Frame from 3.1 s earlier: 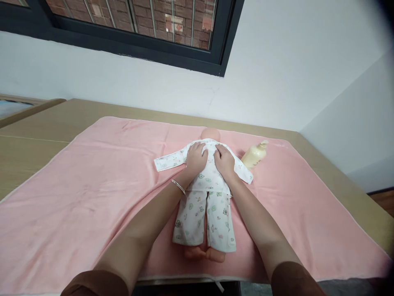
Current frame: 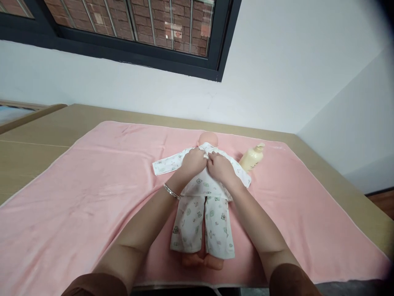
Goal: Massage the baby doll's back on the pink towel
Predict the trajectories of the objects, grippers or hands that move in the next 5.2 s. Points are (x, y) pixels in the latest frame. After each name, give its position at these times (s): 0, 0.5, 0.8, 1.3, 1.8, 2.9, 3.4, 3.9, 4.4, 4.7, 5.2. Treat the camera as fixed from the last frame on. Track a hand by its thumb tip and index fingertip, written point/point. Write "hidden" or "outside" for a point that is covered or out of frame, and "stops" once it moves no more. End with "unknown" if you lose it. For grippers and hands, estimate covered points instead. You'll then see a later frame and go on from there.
left hand: (203, 158)/(205, 159) (203, 160)/(205, 163) (206, 154)/(204, 153) (203, 153)/(204, 149) (205, 154)/(208, 149) (202, 151)/(203, 145) (202, 150)/(204, 147) (203, 152)/(201, 148) (243, 149)/(251, 153) (238, 141)/(247, 145) (235, 146)/(245, 149)
right hand: (211, 159)/(207, 157) (210, 161)/(207, 161) (212, 155)/(209, 150) stops

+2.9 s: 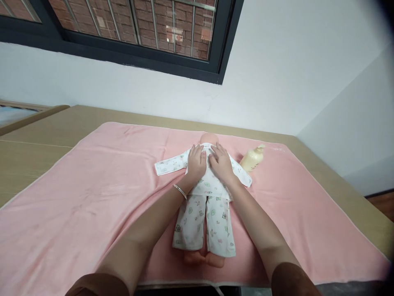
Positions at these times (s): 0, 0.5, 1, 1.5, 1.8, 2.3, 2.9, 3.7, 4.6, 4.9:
left hand: (203, 152)/(204, 147) (203, 151)/(205, 148) (204, 153)/(202, 149) (243, 150)/(251, 154) (238, 143)/(247, 147) (236, 147)/(245, 150) (207, 139)/(227, 139) (206, 138)/(231, 136) (209, 141)/(222, 139) (180, 132)/(196, 131)

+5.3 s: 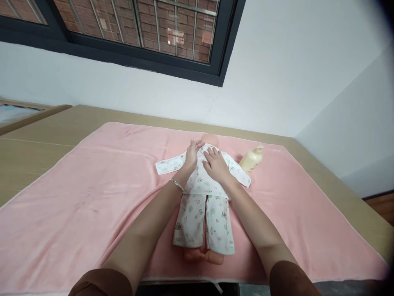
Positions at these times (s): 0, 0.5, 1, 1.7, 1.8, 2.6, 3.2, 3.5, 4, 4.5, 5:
left hand: (191, 139)/(202, 140) (202, 149)/(205, 145) (205, 151)/(208, 148) (204, 150)/(207, 148) (203, 150)/(206, 148) (208, 156)/(208, 150) (207, 156)/(208, 155) (206, 156)/(205, 151) (206, 156)/(205, 152) (205, 156)/(205, 156) (207, 156)/(205, 149)
right hand: (204, 161)/(203, 152) (207, 161)/(206, 150) (209, 157)/(210, 148) (205, 160)/(208, 149) (204, 162)/(206, 150) (212, 155)/(214, 149) (212, 156)/(212, 151) (211, 157)/(212, 151) (212, 157)/(211, 154) (213, 157)/(212, 160) (213, 156)/(215, 149)

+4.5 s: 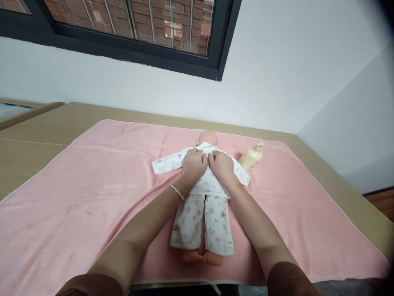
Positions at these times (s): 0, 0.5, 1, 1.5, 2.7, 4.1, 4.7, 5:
left hand: (204, 154)/(204, 154) (205, 154)/(204, 147) (205, 154)/(204, 147) (205, 154)/(203, 147) (204, 154)/(205, 146) (206, 156)/(206, 157) (205, 160)/(207, 161) (204, 155)/(205, 154)
right hand: (211, 155)/(211, 158) (212, 154)/(214, 147) (212, 154)/(214, 147) (212, 154)/(214, 147) (209, 154)/(209, 145) (210, 158)/(208, 154) (210, 160)/(208, 156) (212, 154)/(210, 150)

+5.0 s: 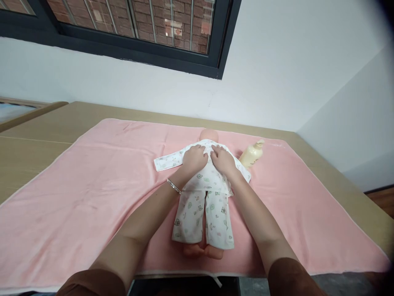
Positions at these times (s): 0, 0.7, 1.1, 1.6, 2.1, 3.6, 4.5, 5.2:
left hand: (204, 153)/(206, 151) (206, 151)/(204, 144) (205, 151)/(206, 144) (199, 148)/(202, 143) (199, 147)/(202, 143) (248, 167)/(250, 164) (227, 146)/(236, 148) (190, 127)/(213, 130)
right hand: (213, 152)/(210, 147) (211, 152)/(211, 144) (210, 152)/(211, 144) (206, 157)/(203, 147) (206, 156)/(207, 143) (270, 143)/(273, 136) (253, 144)/(253, 147) (192, 174)/(190, 147)

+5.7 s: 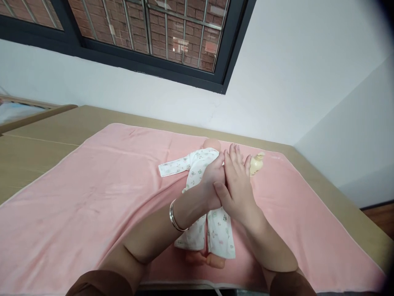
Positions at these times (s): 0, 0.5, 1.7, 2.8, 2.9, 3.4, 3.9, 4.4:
left hand: (228, 150)/(248, 153) (191, 131)/(217, 130) (225, 164)/(222, 132) (200, 149)/(206, 151) stops
right hand: (211, 179)/(222, 148) (193, 213)/(201, 170) unknown

